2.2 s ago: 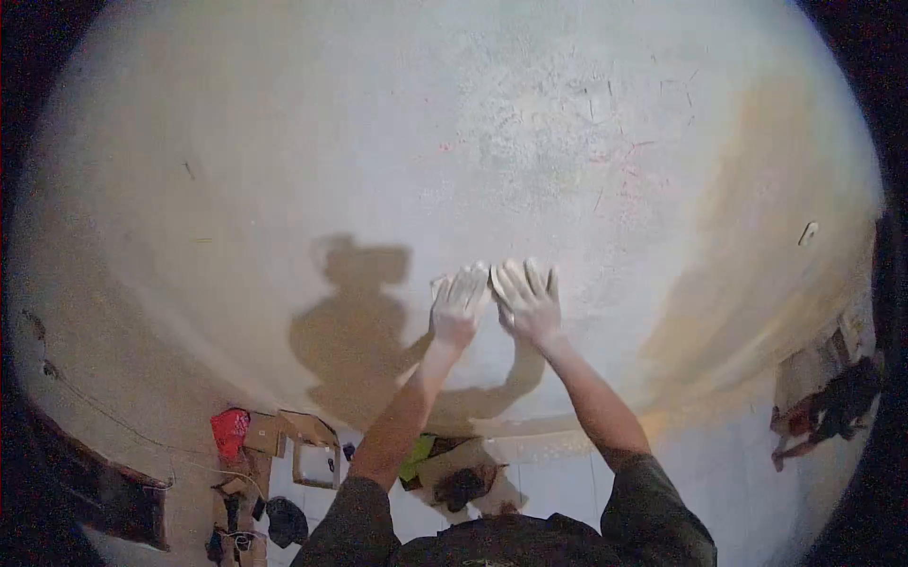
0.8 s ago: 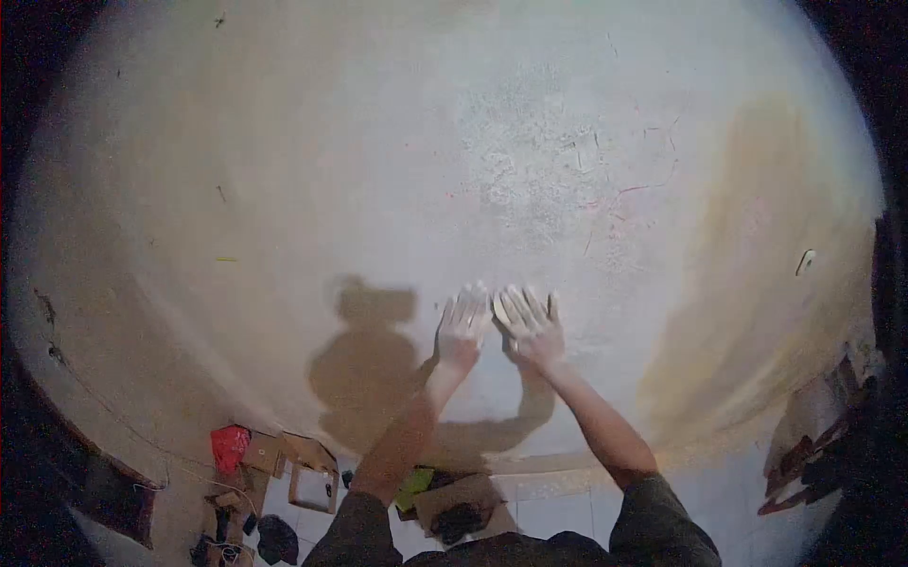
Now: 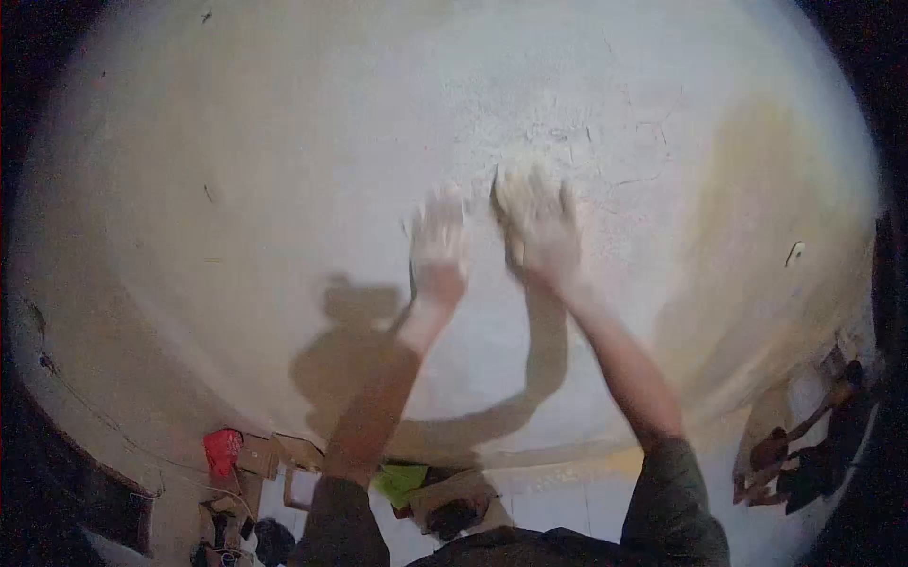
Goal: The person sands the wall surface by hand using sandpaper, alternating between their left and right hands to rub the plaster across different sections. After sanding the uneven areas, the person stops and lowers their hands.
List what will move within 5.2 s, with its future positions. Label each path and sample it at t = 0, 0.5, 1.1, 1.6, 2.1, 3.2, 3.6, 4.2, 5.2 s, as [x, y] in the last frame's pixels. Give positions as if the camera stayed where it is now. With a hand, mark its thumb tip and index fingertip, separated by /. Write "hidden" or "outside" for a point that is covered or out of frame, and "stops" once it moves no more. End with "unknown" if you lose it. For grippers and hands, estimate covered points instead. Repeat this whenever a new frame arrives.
dusty sandpaper sheet: [437, 221] [438, 169] [441, 265] [437, 240] [424, 147] [414, 78] [434, 206] [394, 131] [439, 166]
folded dusty sandpaper: [519, 197] [499, 277] [513, 285] [497, 238] [493, 133] [504, 48] [503, 50] [504, 67] [508, 92]
left hand: [463, 242]/[457, 201] [472, 191]/[461, 146] [463, 271]/[459, 237] [454, 248]/[459, 210] [453, 169]/[446, 116] [447, 109]/[450, 57] [447, 227]/[457, 189] [419, 161]/[414, 127] [454, 199]/[464, 156]
right hand: [512, 231]/[501, 191] [518, 278]/[491, 253] [505, 298]/[494, 263] [495, 254]/[480, 218] [488, 165]/[482, 118] [490, 86]/[494, 30] [488, 90]/[496, 33] [489, 110]/[495, 54] unknown

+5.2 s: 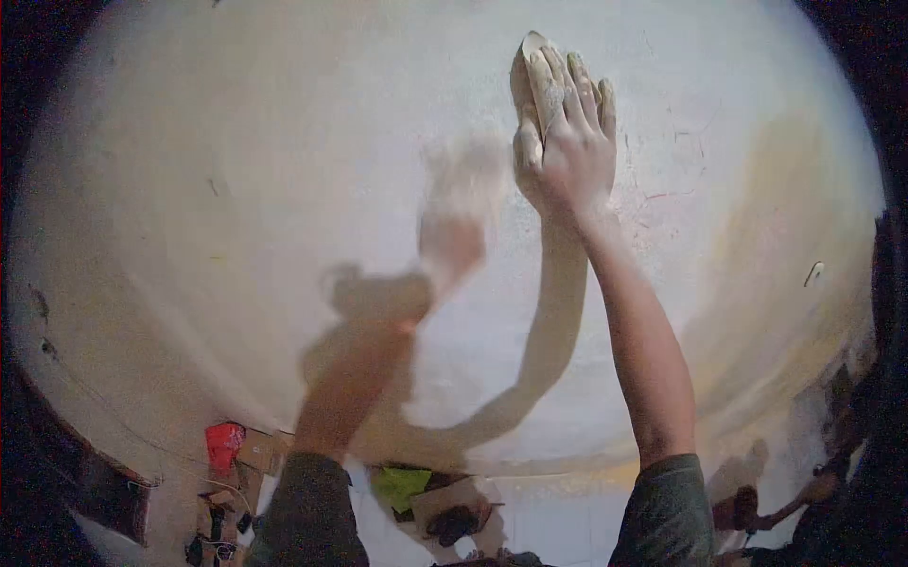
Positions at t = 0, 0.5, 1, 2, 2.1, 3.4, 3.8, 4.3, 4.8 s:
dusty sandpaper sheet: [465, 167] [422, 73] [455, 284] [414, 138] [412, 138] [409, 143] [406, 145] [425, 233] [413, 159]
folded dusty sandpaper: [545, 90] [548, 106] [517, 255] [482, 332] [482, 339] [548, 119] [475, 318] [501, 314] [493, 143]
left hand: [480, 204]/[493, 158] [456, 120]/[452, 64] [446, 329]/[447, 294] [450, 165]/[433, 105] [446, 160]/[432, 104] [451, 160]/[428, 107] [448, 162]/[428, 109] [455, 252]/[447, 209] [454, 191]/[443, 141]

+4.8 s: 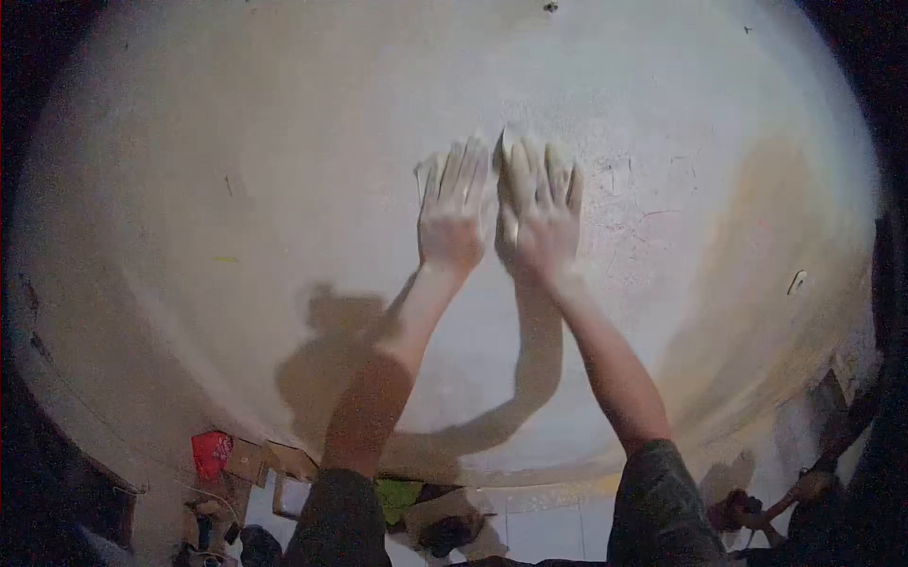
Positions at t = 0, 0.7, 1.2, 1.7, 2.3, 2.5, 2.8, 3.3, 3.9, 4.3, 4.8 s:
dusty sandpaper sheet: [453, 172] [454, 239] [459, 185] [458, 236] [467, 245] [458, 163] [457, 306] [464, 225] [465, 199] [467, 202] [467, 330]
folded dusty sandpaper: [524, 163] [528, 221] [531, 165] [534, 236] [531, 259] [543, 135] [509, 319] [540, 220] [545, 170] [543, 204] [512, 320]
left hand: [486, 202]/[480, 157] [484, 258]/[480, 220] [493, 213]/[482, 167] [484, 254]/[481, 213] [486, 264]/[492, 224] [491, 201]/[490, 151] [479, 318]/[478, 285] [485, 250]/[493, 207] [493, 234]/[495, 187] [491, 228]/[496, 183] [486, 336]/[486, 309]
right hand: [503, 209]/[511, 158] [512, 252]/[518, 208] [514, 214]/[521, 164] [526, 263]/[523, 220] [517, 283]/[519, 244] [523, 182]/[528, 134] [500, 332]/[496, 302] [522, 254]/[525, 209] [522, 214]/[525, 165] [533, 237]/[529, 193] [512, 333]/[500, 305]

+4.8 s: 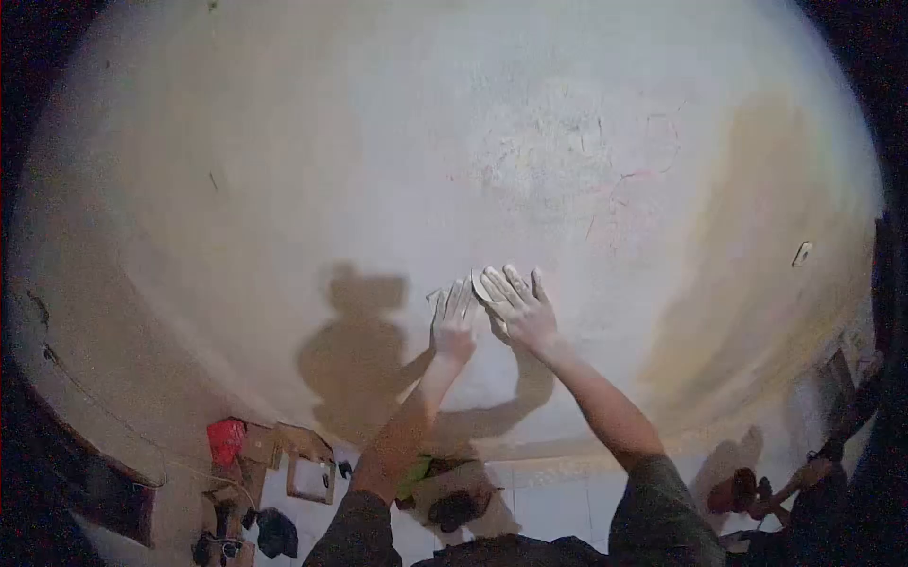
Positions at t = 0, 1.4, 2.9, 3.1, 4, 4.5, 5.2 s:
dusty sandpaper sheet: [451, 299] [437, 348] hidden [408, 158] [439, 185] [419, 147] [418, 142]
folded dusty sandpaper: [494, 288] [512, 345] hidden hidden [496, 188] [491, 170] [500, 139]
left hand: [471, 305]/[470, 278] [453, 362]/[451, 329] unknown
right hand: [495, 301]/[479, 273] [512, 368]/[505, 333] unknown

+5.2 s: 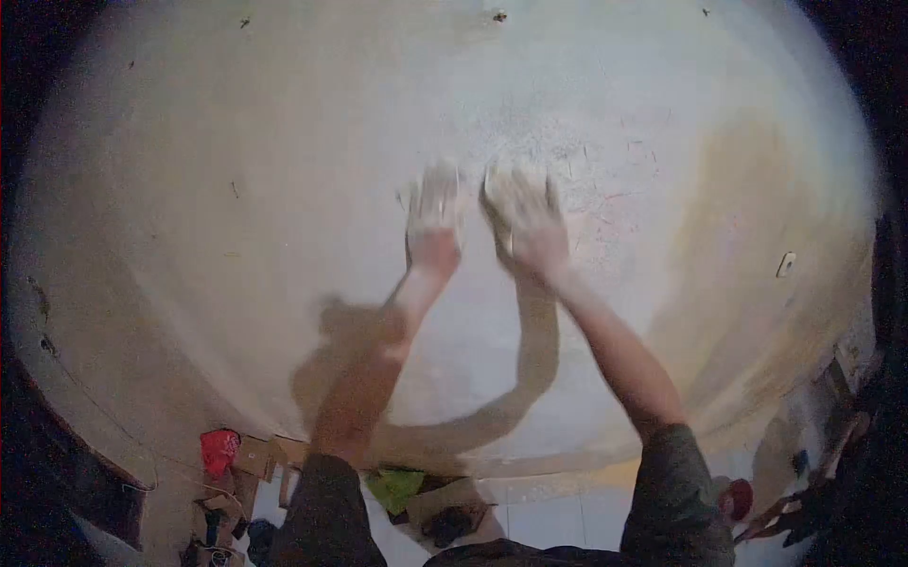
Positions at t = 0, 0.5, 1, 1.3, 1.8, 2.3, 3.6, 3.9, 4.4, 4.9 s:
dusty sandpaper sheet: [431, 196] [437, 271] [417, 109] [406, 140] [410, 143] [404, 144] [416, 200] [392, 148] [414, 257] [393, 174]
folded dusty sandpaper: [509, 196] [496, 286] [483, 125] [472, 178] [479, 251] [482, 259] [465, 193] [447, 93] [460, 270] [450, 148]
left hand: [450, 215]/[455, 171] [456, 288]/[457, 252] [435, 130]/[445, 83] [431, 163]/[430, 116] [438, 160]/[423, 117] [432, 149]/[424, 114] [445, 213]/[436, 180] [442, 187]/[432, 151] [437, 279]/[428, 247] [415, 193]/[412, 156]
right hand: [500, 218]/[492, 179] [496, 295]/[485, 264] [473, 152]/[466, 111] [484, 205]/[458, 176] [482, 276]/[465, 245] [474, 278]/[468, 245] [452, 217]/[452, 177] [444, 121]/[434, 81] [452, 281]/[448, 249] [435, 176]/[435, 132]

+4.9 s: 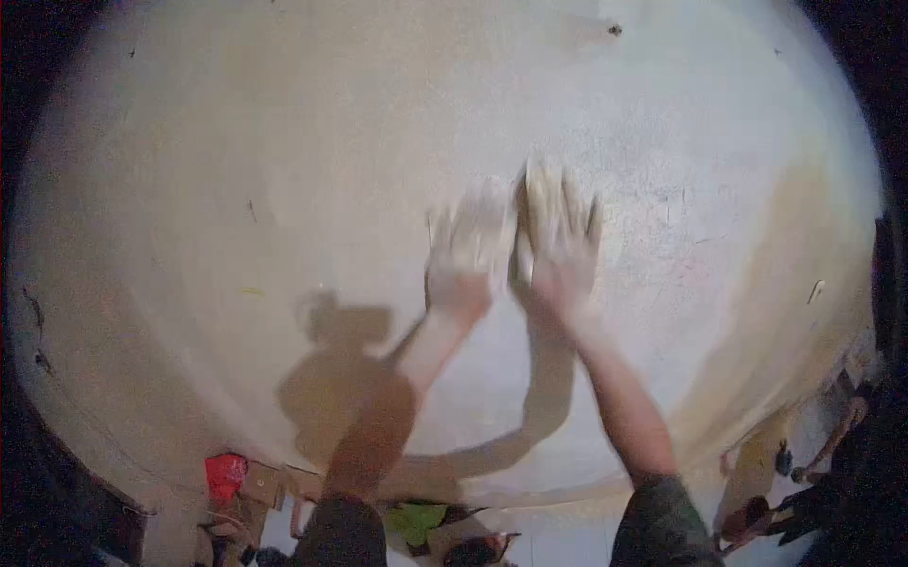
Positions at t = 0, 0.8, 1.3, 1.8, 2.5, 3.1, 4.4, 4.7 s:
dusty sandpaper sheet: [467, 223] [457, 316] [439, 177] [433, 105] [399, 92] [408, 111] [405, 122] [427, 335]
folded dusty sandpaper: [548, 198] [522, 341] [528, 153] [520, 85] [487, 50] [488, 74] [479, 77] [491, 328]
left hand: [493, 248]/[493, 202] [485, 326]/[478, 291] [471, 207]/[470, 152] [475, 131]/[474, 71] [468, 135]/[442, 75] [454, 140]/[443, 75] [454, 188]/[447, 144] [461, 342]/[453, 309]
right hand: [524, 231]/[532, 176] [506, 358]/[510, 323] [504, 200]/[516, 141] [498, 136]/[507, 70] [468, 105]/[483, 34] [473, 123]/[478, 54] [464, 135]/[471, 48] [470, 354]/[471, 313]

